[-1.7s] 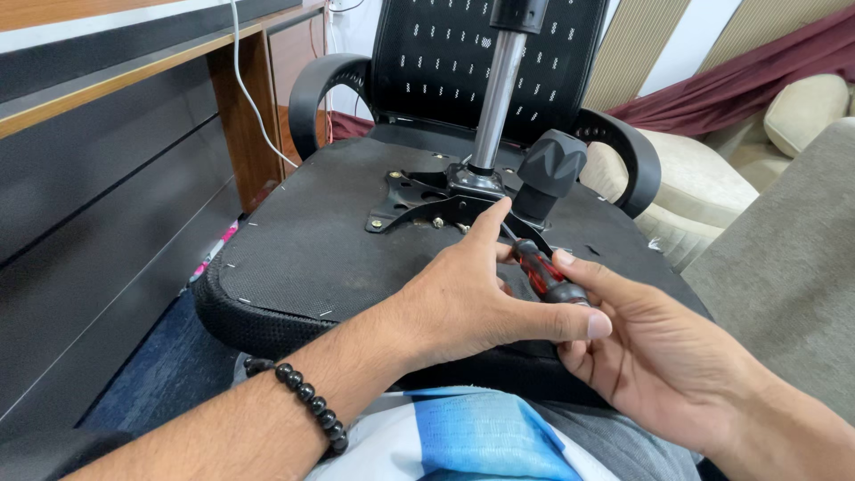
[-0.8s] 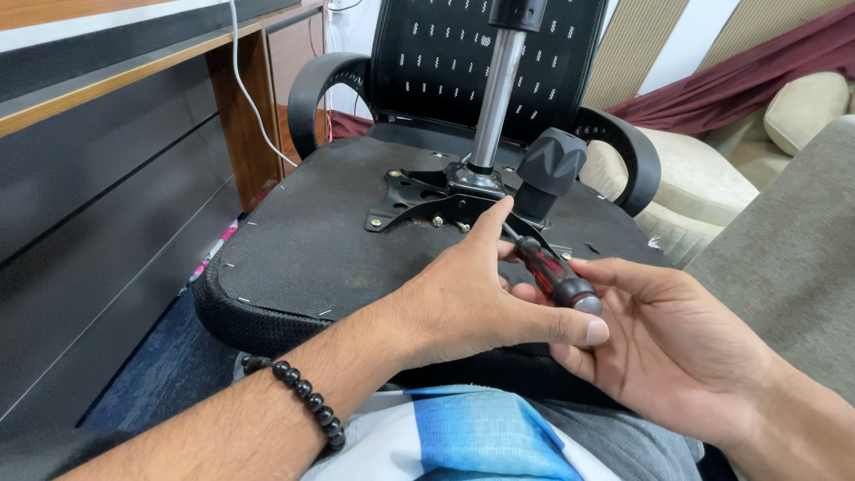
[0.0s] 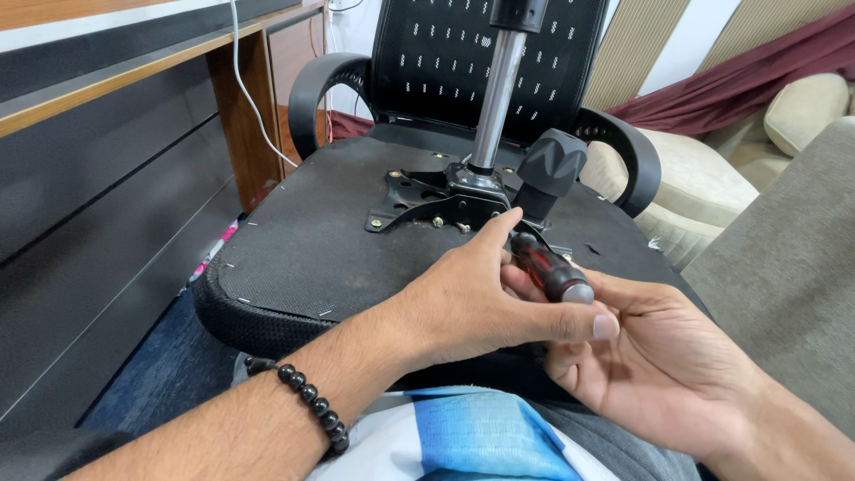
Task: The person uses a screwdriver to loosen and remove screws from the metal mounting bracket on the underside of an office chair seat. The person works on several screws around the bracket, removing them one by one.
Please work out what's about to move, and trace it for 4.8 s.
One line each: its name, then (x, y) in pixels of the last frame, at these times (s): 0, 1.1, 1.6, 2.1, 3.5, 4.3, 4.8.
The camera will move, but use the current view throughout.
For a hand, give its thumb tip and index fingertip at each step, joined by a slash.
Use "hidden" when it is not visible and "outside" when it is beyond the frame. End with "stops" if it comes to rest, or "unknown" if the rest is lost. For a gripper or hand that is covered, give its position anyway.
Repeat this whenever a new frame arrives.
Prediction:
red and black screwdriver: (540, 261) (539, 270) (535, 277) stops
left hand: (591, 319)/(511, 224) (600, 332)/(530, 235) (588, 352)/(544, 261) (599, 329)/(534, 239) (583, 355)/(521, 237) (585, 344)/(515, 232) (579, 354)/(518, 235)
right hand: (578, 276)/(538, 279) (573, 267)/(544, 278) (561, 277)/(553, 317) (572, 283)/(549, 299) (570, 283)/(551, 311) (578, 275)/(545, 292) (567, 272)/(541, 309)

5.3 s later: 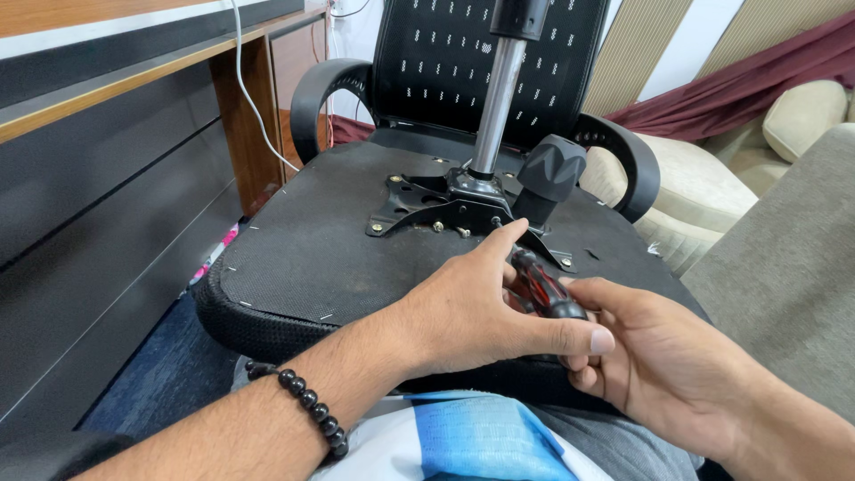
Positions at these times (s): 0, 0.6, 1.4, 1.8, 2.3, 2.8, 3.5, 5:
left hand: (584, 337)/(511, 232) (584, 346)/(505, 229) (575, 346)/(501, 230) (578, 335)/(509, 228) (578, 327)/(528, 250) (584, 321)/(513, 238) (581, 319)/(533, 274) (584, 329)/(538, 261)
right hand: (578, 286)/(547, 312) (561, 285)/(579, 332) (576, 273)/(552, 257) (552, 327)/(532, 269) (549, 323)/(544, 254) (546, 329)/(538, 256) (541, 324)/(545, 261) (542, 323)/(534, 258)

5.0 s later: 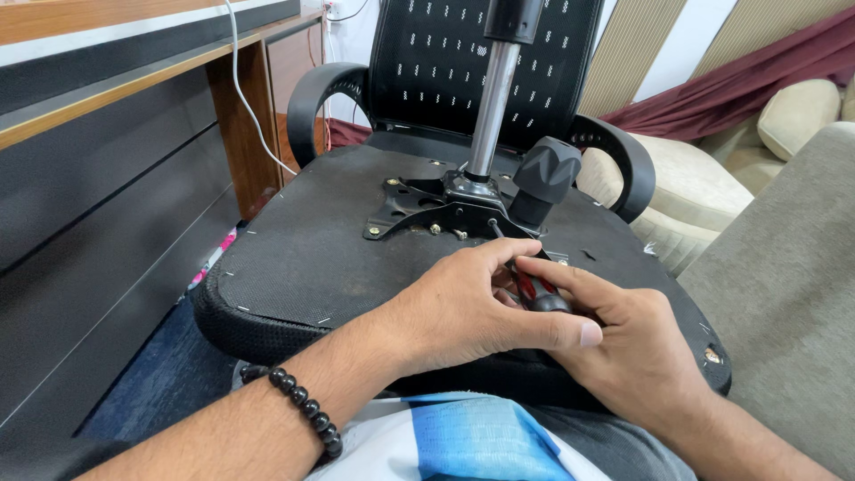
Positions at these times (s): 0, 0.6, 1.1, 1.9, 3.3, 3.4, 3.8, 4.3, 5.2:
left hand: (581, 332)/(535, 264) (589, 310)/(535, 259) (584, 312)/(550, 280) (575, 341)/(533, 252) (578, 333)/(538, 249) (572, 333)/(535, 255) (574, 322)/(535, 253) (591, 322)/(549, 285) (581, 334)/(525, 251)
right hand: (539, 326)/(531, 261) (532, 326)/(523, 260) (549, 330)/(547, 256) (554, 320)/(558, 272) (546, 319)/(541, 255) (549, 316)/(559, 269) (545, 321)/(539, 248) (541, 327)/(538, 253) (542, 315)/(553, 265)

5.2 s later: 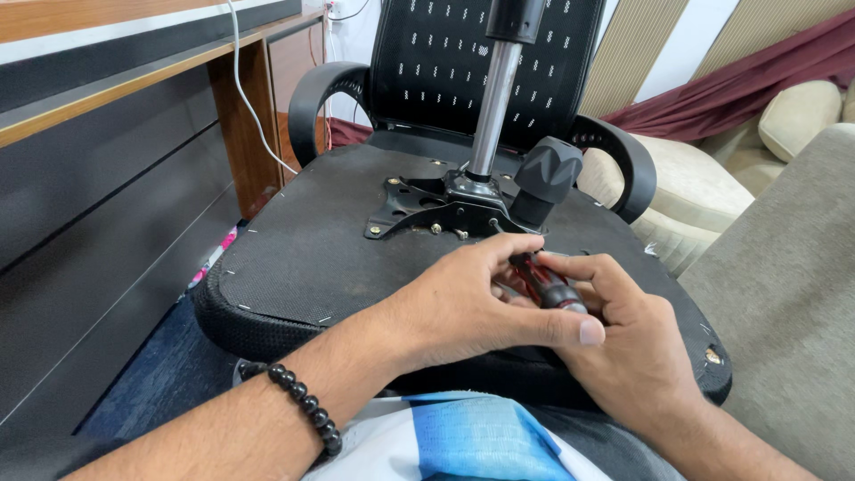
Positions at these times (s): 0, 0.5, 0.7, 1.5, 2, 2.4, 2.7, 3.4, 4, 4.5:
left hand: (581, 331)/(525, 249) (586, 336)/(529, 248) (580, 343)/(534, 250) (597, 318)/(557, 289) (565, 249)/(549, 287) (581, 299)/(558, 289) (591, 338)/(553, 273) (582, 315)/(532, 265) (579, 343)/(543, 262) (583, 336)/(535, 263)
right hand: (542, 313)/(553, 262) (546, 323)/(532, 258) (543, 323)/(533, 259) (532, 317)/(534, 246) (527, 325)/(527, 269) (533, 318)/(533, 256) (545, 319)/(549, 261) (531, 326)/(528, 263) (544, 316)/(558, 268) (536, 314)/(539, 267)

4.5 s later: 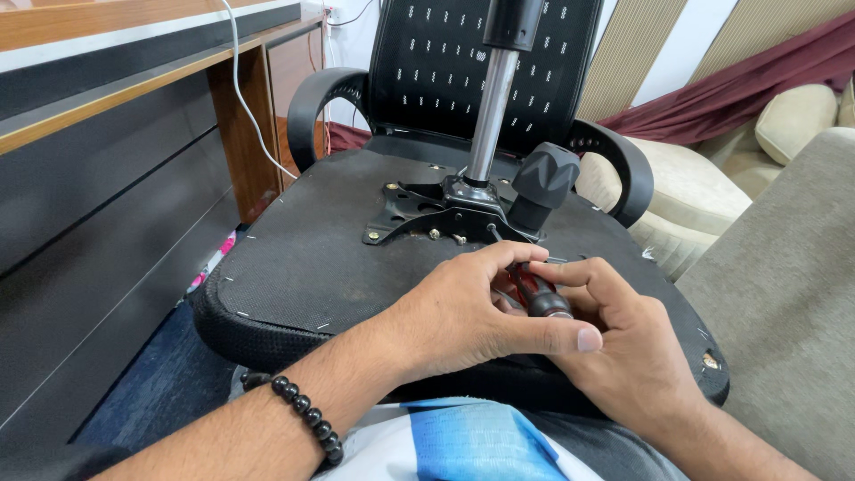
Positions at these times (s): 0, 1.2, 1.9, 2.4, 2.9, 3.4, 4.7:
left hand: (582, 341)/(533, 267) (573, 356)/(543, 272) (572, 343)/(550, 290) (574, 339)/(551, 278) (575, 350)/(527, 257) (575, 337)/(527, 259) (581, 345)/(532, 279)
right hand: (534, 319)/(537, 271) (541, 331)/(522, 278) (534, 323)/(526, 276) (542, 331)/(535, 268) (535, 312)/(566, 275) (546, 321)/(567, 276) (541, 336)/(540, 277)

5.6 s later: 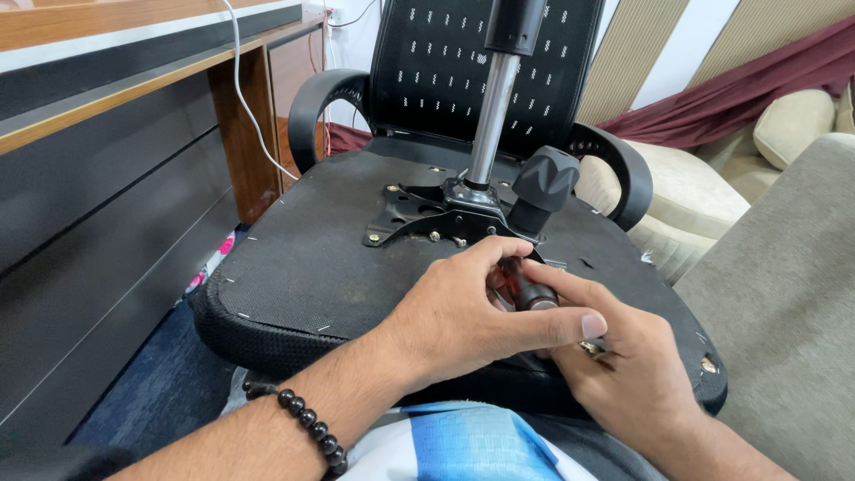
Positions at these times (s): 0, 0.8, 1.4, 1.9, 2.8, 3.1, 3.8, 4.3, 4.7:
left hand: (575, 326)/(527, 279) (576, 337)/(543, 261) (576, 345)/(555, 291) (582, 323)/(547, 293) (587, 344)/(542, 276) (579, 319)/(543, 272) (578, 335)/(539, 271) (577, 356)/(540, 272) (573, 345)/(535, 269)
right hand: (548, 337)/(545, 277) (550, 327)/(537, 265) (543, 316)/(550, 270) (529, 322)/(546, 269) (538, 334)/(531, 272) (539, 340)/(531, 274) (535, 319)/(558, 280) (540, 329)/(549, 278) (539, 329)/(534, 270)

